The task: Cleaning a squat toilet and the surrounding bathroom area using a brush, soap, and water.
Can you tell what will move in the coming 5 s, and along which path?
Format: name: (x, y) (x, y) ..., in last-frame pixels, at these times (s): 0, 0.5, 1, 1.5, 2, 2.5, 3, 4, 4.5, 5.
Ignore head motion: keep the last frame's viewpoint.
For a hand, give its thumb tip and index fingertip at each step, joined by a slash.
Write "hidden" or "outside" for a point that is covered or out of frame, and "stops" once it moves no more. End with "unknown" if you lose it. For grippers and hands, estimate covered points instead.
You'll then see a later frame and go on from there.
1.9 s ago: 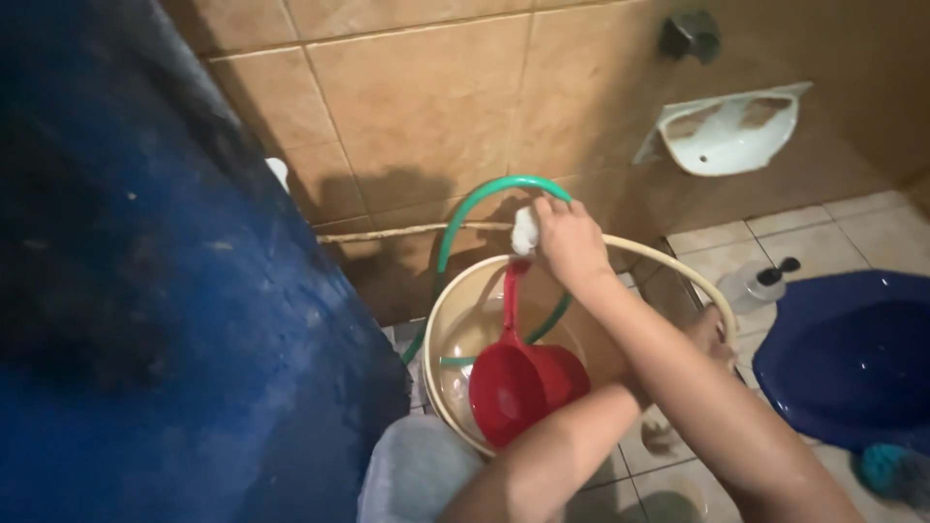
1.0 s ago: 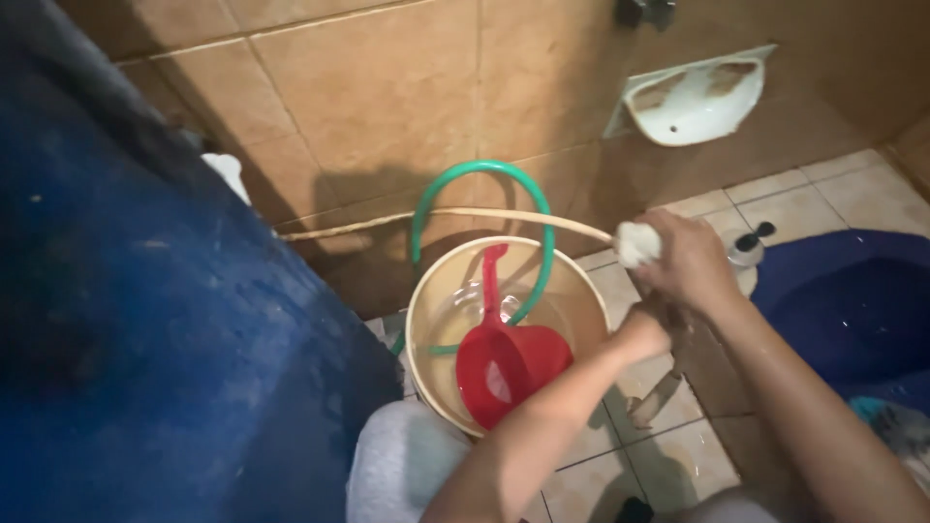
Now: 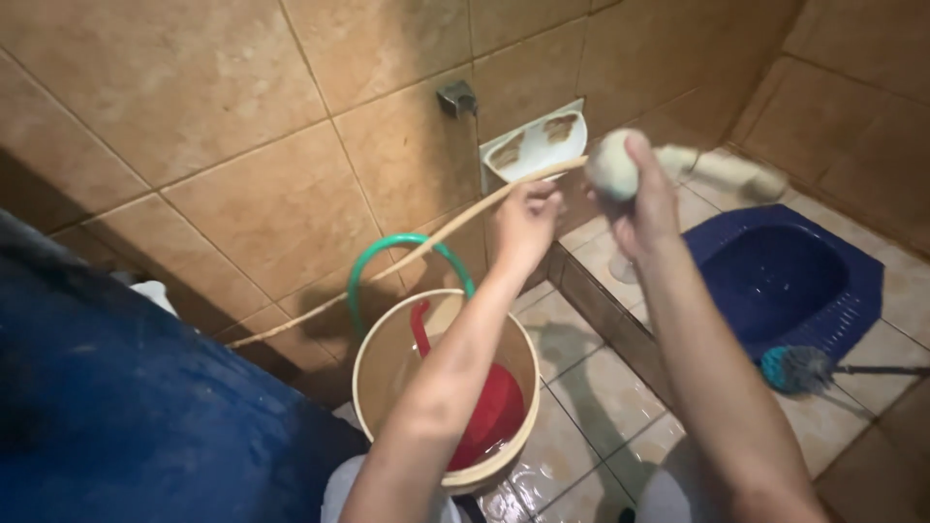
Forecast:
white mesh scrubbing sponge: (618, 164) (580, 62) (542, 95) (555, 108) (549, 110) (506, 206) (499, 202) (467, 261) (493, 239) (534, 206)
cream bidet sprayer with hose: (487, 203) (491, 194) (482, 190) (489, 199) (486, 205) (485, 190) (453, 240) (529, 113) (551, 122) (550, 118)
left hand: (557, 195)/(558, 193) (480, 201)/(489, 212) (473, 200)/(479, 207) (480, 211)/(480, 209) (470, 216)/(477, 237) (468, 212)/(475, 236) (516, 143)/(513, 142) (532, 126)/(533, 121) (560, 137)/(550, 122) (554, 125)/(549, 115)
right hand: (633, 139)/(614, 140) (564, 67)/(584, 45) (521, 91)/(550, 64) (527, 113)/(555, 97) (534, 108)/(536, 95) (499, 199)/(493, 176) (479, 203)/(486, 179) (471, 219)/(475, 210) (495, 192)/(511, 183) (499, 208)/(504, 199)

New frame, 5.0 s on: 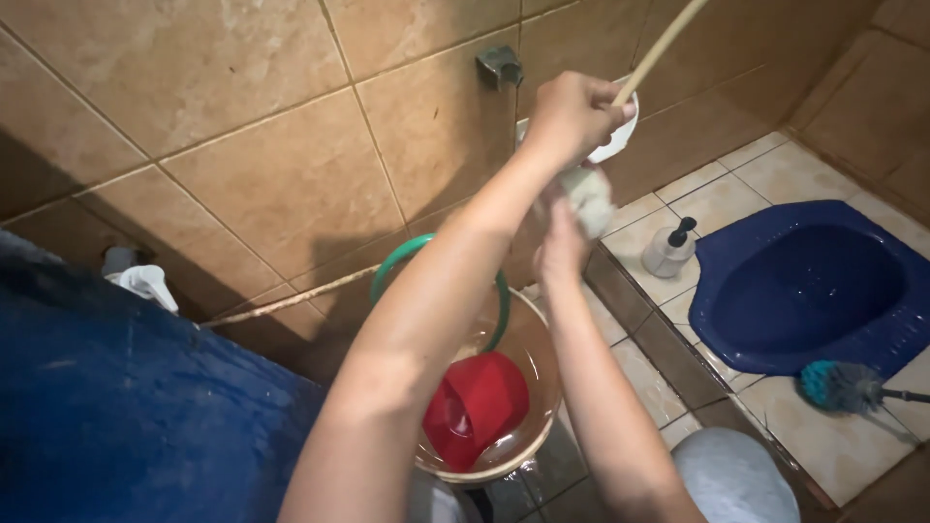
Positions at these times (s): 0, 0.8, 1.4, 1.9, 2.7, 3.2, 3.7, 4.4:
white mesh scrubbing sponge: (587, 200) (594, 217) (599, 228) (686, 250) (641, 312) (617, 343) (552, 279) (675, 239)
cream bidet sprayer with hose: (622, 99) (533, 231) (603, 104) (500, 272) (513, 301) (512, 303) (477, 297) (477, 297)
green rubber hose: (421, 241) (421, 241) (421, 241) (421, 241) (462, 262) (459, 198) (471, 179) (506, 181)
left hand: (628, 109)/(623, 95) (627, 117)/(637, 115) (603, 127)/(613, 105) (614, 239)/(604, 250) (463, 275)/(453, 260) (425, 215)/(406, 202) (410, 214)/(390, 201) (360, 225)/(366, 206)
right hand: (546, 200)/(552, 189) (474, 270)/(478, 233) (595, 235)/(601, 215) (689, 251)/(685, 232) (652, 291)/(639, 291) (610, 335)/(599, 340) (541, 303)/(538, 257) (655, 273)/(674, 214)

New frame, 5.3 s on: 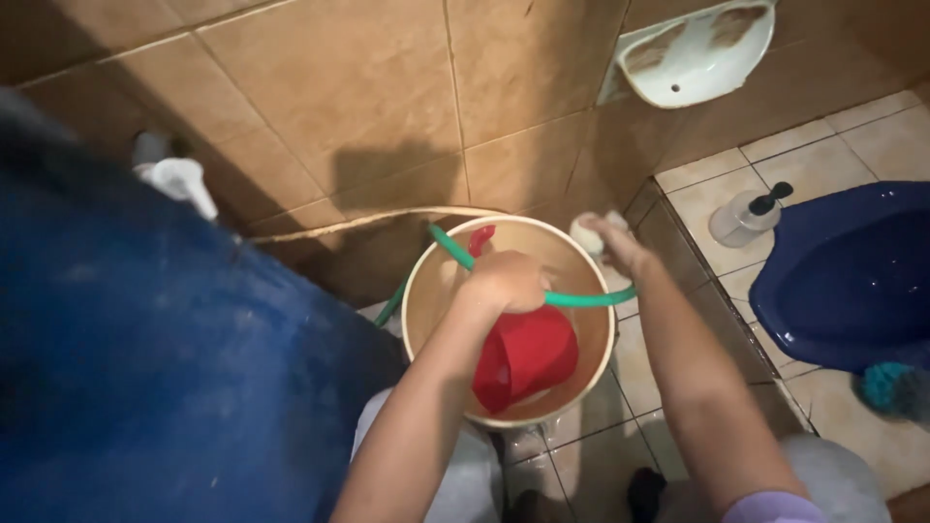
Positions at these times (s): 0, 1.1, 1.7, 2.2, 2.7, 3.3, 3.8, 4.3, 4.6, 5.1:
white mesh scrubbing sponge: (591, 232) (591, 235) (657, 192) (636, 172) (412, 214) (484, 196) (409, 187) (391, 205) (381, 215) (386, 236)
cream bidet sprayer with hose: (450, 211) (467, 219) (532, 176) (519, 190) (396, 205) (459, 195) (393, 204) (494, 194) (363, 224) (482, 188)
green rubber hose: (555, 298) (575, 285) (580, 280) (604, 183) stops
left hand: (542, 286)/(535, 288) (561, 262)/(546, 268) (573, 240)/(549, 259) (549, 200)/(542, 186) (544, 213)/(532, 200) (566, 218)/(555, 211) (563, 221)/(554, 212) (588, 234)/(565, 214) (573, 235)/(549, 214) (569, 233)/(545, 213)
right hand: (583, 220)/(584, 219) (585, 224)/(567, 233) (675, 167)/(636, 181) (620, 171)/(621, 156) (429, 227)/(398, 198) (482, 217)/(474, 181) (405, 212)/(402, 180) (259, 225)/(252, 212) (374, 244)/(372, 207) (379, 220)/(359, 201)

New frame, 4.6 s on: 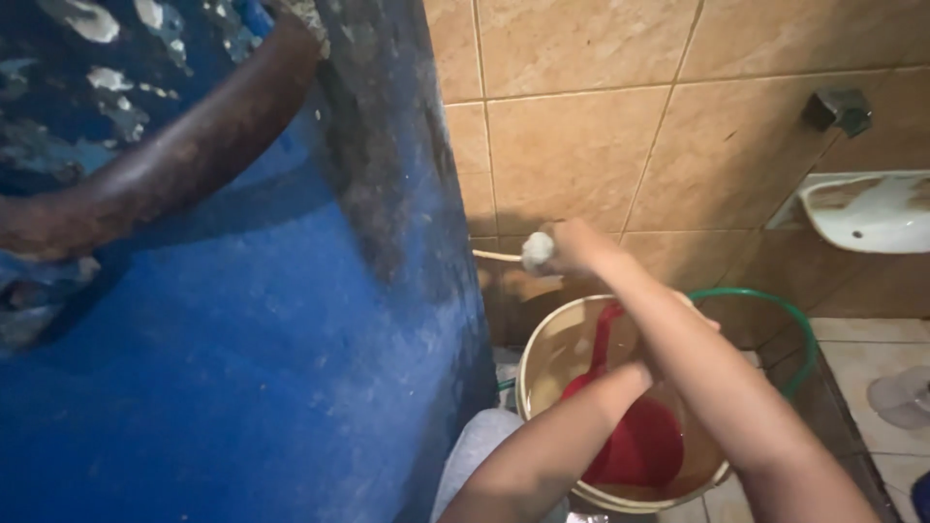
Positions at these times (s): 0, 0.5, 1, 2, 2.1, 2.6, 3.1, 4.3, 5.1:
white mesh scrubbing sponge: (541, 253) (543, 268) (493, 260) (683, 276) (658, 250) (699, 274) (602, 240) outside outside
cream bidet sprayer with hose: (516, 259) (631, 259) (625, 260) (637, 278) (619, 263) (646, 274) (577, 239) (720, 122) outside
left hand: (711, 324)/(690, 299) (706, 322)/(686, 298) (708, 331)/(691, 307) (698, 323)/(692, 300) (686, 318)/(684, 306) (691, 314)/(681, 290) (683, 297)/(680, 289) (635, 168)/(637, 144) outside
right hand: (528, 273)/(534, 245) (543, 254)/(532, 235) (485, 237)/(488, 225) (684, 281)/(675, 261) (637, 267)/(643, 236) (670, 293)/(686, 257) (589, 260)/(586, 228) outside outside

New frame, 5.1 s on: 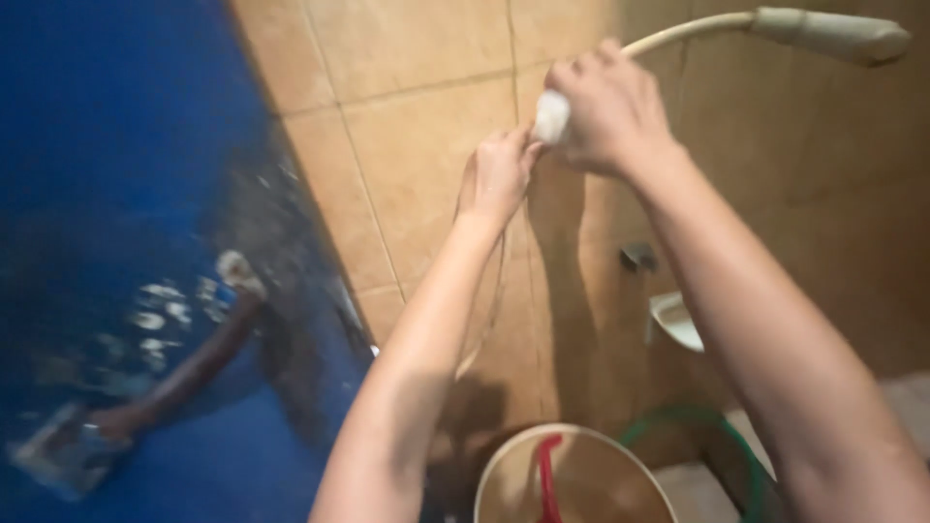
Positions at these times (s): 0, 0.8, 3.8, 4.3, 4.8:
white mesh scrubbing sponge: (552, 118) (507, 110) (527, 222) (488, 285) (469, 344)
cream bidet sprayer with hose: (533, 142) (492, 167) (494, 206) (486, 234) (494, 198)
left hand: (538, 148)/(531, 135) (497, 45)/(484, 56) unknown
right hand: (547, 139)/(559, 88) (474, 137)/(501, 77) (506, 227)/(529, 210) (474, 304)/(490, 277) (462, 334)/(466, 312)

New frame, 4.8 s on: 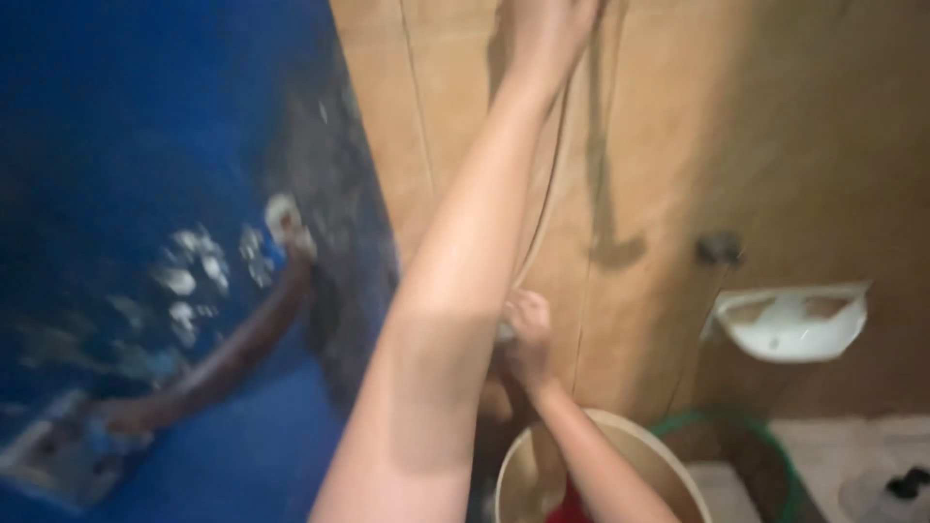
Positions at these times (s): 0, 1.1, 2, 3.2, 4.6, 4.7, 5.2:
white mesh scrubbing sponge: (504, 323) (567, 238) (652, 214) (885, 480) (584, 352) (578, 356) (533, 348)
cream bidet sprayer with hose: (555, 167) (577, 103) (563, 157) (677, 352) (562, 348) (561, 354) (618, 375)
left hand: outside (612, 21)/outside (613, 58)/(608, 57) (665, 365)/(637, 355) (681, 405)/(679, 398) (675, 403)/(675, 400) (665, 402)/(668, 395)
right hand: (497, 312)/(504, 288) (565, 238)/(569, 214) (656, 231)/(651, 176) outside/(914, 446) (558, 372)/(574, 339) (557, 375)/(575, 341) (515, 358)/(534, 347)

